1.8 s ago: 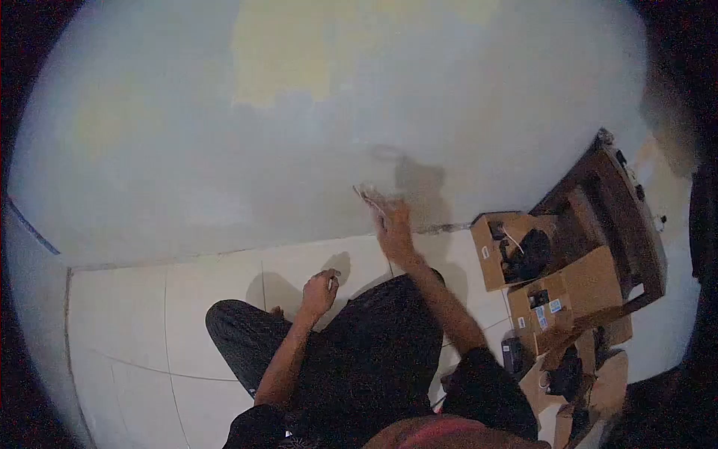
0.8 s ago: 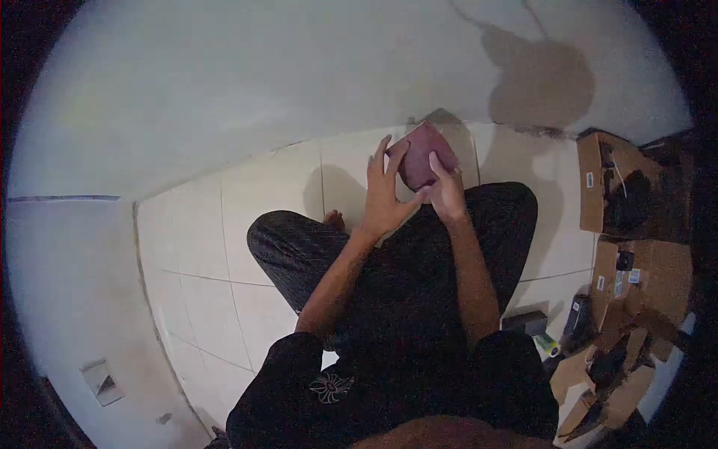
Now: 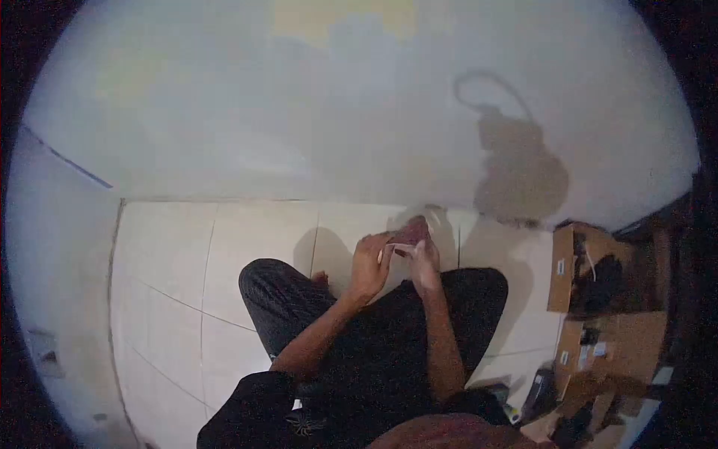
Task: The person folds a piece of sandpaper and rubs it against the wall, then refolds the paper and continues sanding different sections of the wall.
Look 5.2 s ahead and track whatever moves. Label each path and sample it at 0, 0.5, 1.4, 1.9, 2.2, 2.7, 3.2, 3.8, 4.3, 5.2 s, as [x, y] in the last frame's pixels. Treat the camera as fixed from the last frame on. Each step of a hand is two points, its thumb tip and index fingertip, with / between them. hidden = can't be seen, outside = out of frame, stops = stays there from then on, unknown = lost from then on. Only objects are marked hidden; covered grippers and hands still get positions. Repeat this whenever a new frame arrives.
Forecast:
maroon sandpaper with white printed backing: [408, 235] [394, 242] [385, 249] [388, 259] [386, 243] [396, 245] [381, 254] [398, 274] [402, 276] [396, 275]
left hand: [392, 244]/[394, 228] [372, 235]/[371, 234] [366, 224]/[380, 232] [387, 229]/[397, 242] [371, 223]/[376, 233] [378, 230]/[378, 238] [347, 220]/[360, 236] [390, 239]/[390, 260] [398, 259]/[392, 231] [386, 252]/[392, 214]
right hand: [414, 237]/[409, 225] [413, 240]/[417, 226] [407, 243]/[400, 235] [397, 257]/[394, 243] [411, 238]/[405, 234] [422, 234]/[414, 234] [406, 238]/[395, 242] [424, 243]/[409, 262] [422, 257]/[397, 239] [432, 250]/[397, 222]

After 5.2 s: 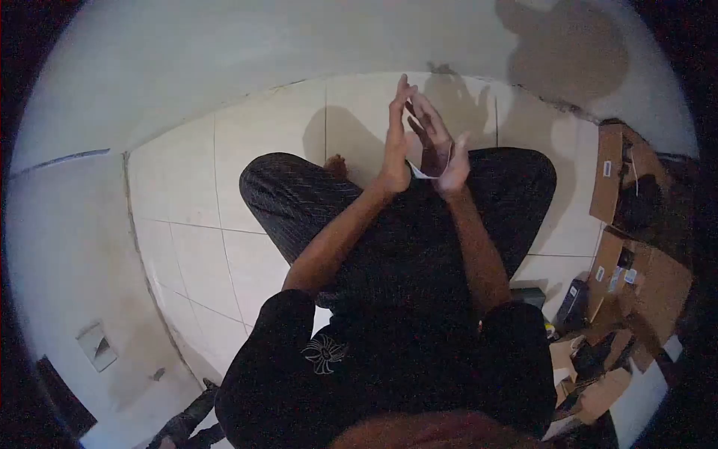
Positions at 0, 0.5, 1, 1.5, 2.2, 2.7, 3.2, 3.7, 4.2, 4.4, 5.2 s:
maroon sandpaper with white printed backing: [427, 161] [417, 140] [415, 132] [455, 129] [431, 118] [413, 113] [403, 131] [144, 43] hidden hidden hidden
left hand: [410, 131]/[413, 81] [378, 100]/[403, 105] [370, 98]/[393, 101] [446, 163]/[437, 100] [437, 155]/[421, 87] [422, 132]/[401, 91] [408, 148]/[406, 123] [149, 33]/[158, 23] unknown
right hand: [472, 127]/[421, 92] [461, 116]/[429, 91] [436, 113]/[428, 102] [469, 114]/[462, 103] [450, 99]/[431, 94] [432, 106]/[430, 94] [414, 115]/[412, 110] [408, 121]/[418, 93] [401, 133]/[423, 89] stops

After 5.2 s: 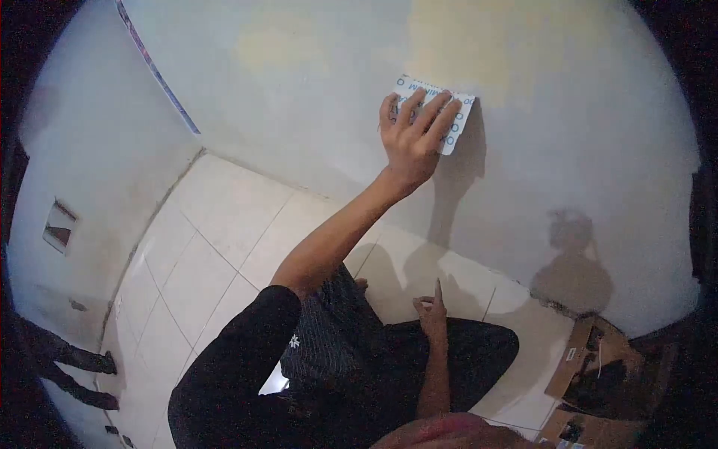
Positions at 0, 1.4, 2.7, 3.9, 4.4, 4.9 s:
maroon sandpaper with white printed backing: [433, 112] [412, 106] [411, 104] [413, 104] [434, 96] [416, 66]
left hand: [447, 117]/[455, 98] [425, 115]/[457, 83] [422, 117]/[443, 71] [418, 121]/[447, 70] [438, 123]/[464, 76] [431, 95]/[437, 56]

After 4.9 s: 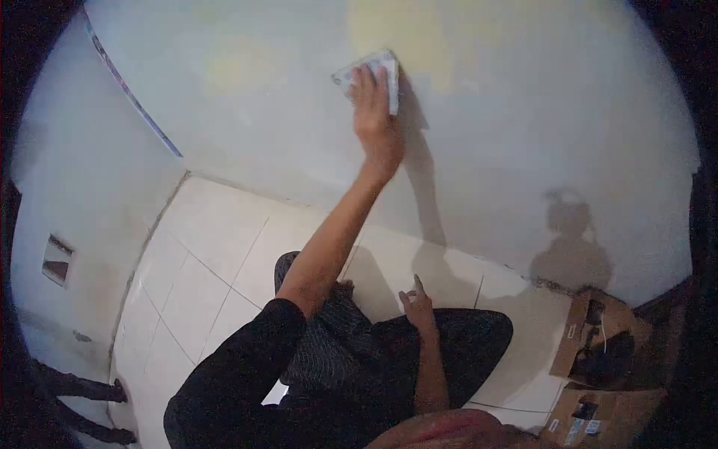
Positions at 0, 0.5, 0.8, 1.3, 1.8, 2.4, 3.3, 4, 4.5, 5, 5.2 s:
maroon sandpaper with white printed backing: [369, 81] [380, 84] [454, 152] [420, 108] [380, 86] [427, 119] [423, 90] [416, 78] [422, 114] [423, 155] [423, 137]
left hand: [387, 106]/[387, 69] [403, 107]/[403, 73] [442, 159]/[460, 135] [423, 133]/[436, 99] [400, 119]/[412, 83] [423, 143]/[440, 115] [426, 121]/[438, 79] [425, 109]/[433, 66] [427, 140]/[434, 100] [421, 176]/[433, 141] [425, 158]/[434, 119]

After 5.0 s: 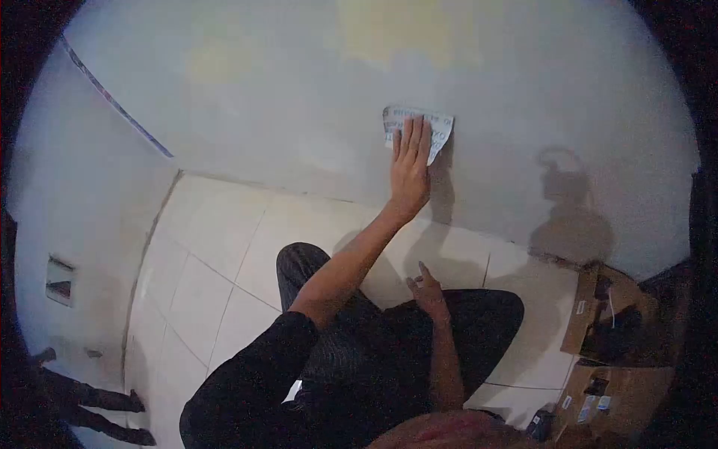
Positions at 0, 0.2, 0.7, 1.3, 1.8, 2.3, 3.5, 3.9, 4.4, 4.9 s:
maroon sandpaper with white printed backing: [417, 132] [416, 114] [426, 124] [421, 92] [349, 56] [356, 47] [468, 145] [353, 25] [419, 231] [423, 253]
left hand: [417, 155]/[427, 117] [420, 136]/[426, 94] [422, 147]/[435, 107] [423, 118]/[433, 79] [387, 79]/[361, 51] [394, 78]/[390, 41] [456, 158]/[478, 132] [385, 57]/[374, 13] [416, 231]/[423, 219] [415, 235]/[420, 227]
right hand: [408, 278]/[422, 259] [408, 277]/[421, 260] [409, 278]/[423, 259] [408, 277]/[424, 258] [409, 276]/[424, 257] [410, 277]/[426, 257] [410, 277]/[425, 258] [410, 277]/[424, 258] [417, 266]/[435, 249] [432, 245]/[432, 245]

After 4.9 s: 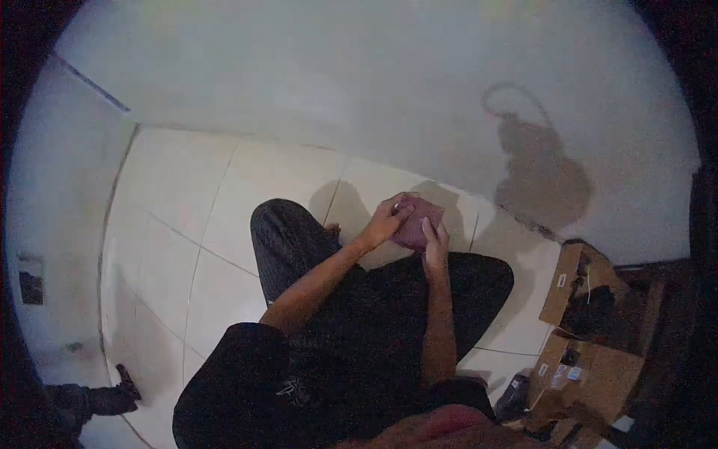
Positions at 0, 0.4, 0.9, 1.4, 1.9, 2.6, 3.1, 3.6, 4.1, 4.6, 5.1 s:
maroon sandpaper with white printed backing: [416, 222] [427, 226] [419, 230] [420, 229] [431, 221] [432, 230] [430, 232] [428, 215] [432, 221] [427, 224] [430, 228]
left hand: [410, 204]/[414, 195] [406, 197]/[399, 169] [436, 140]/[408, 85] [437, 159]/[408, 111] [430, 234]/[418, 191] [423, 254]/[433, 209] [422, 256]/[425, 226] [431, 236]/[423, 217] [427, 218]/[420, 212] [417, 206]/[422, 209] [423, 250]/[425, 215]
right hand: [426, 214]/[423, 211] [434, 218]/[442, 215] [427, 220]/[436, 216] [432, 218]/[440, 211] [439, 216]/[438, 210] [436, 219]/[435, 216] [434, 219]/[432, 218] [460, 219]/[445, 212] [430, 220]/[435, 206] [443, 218]/[438, 211] [437, 223]/[437, 218]

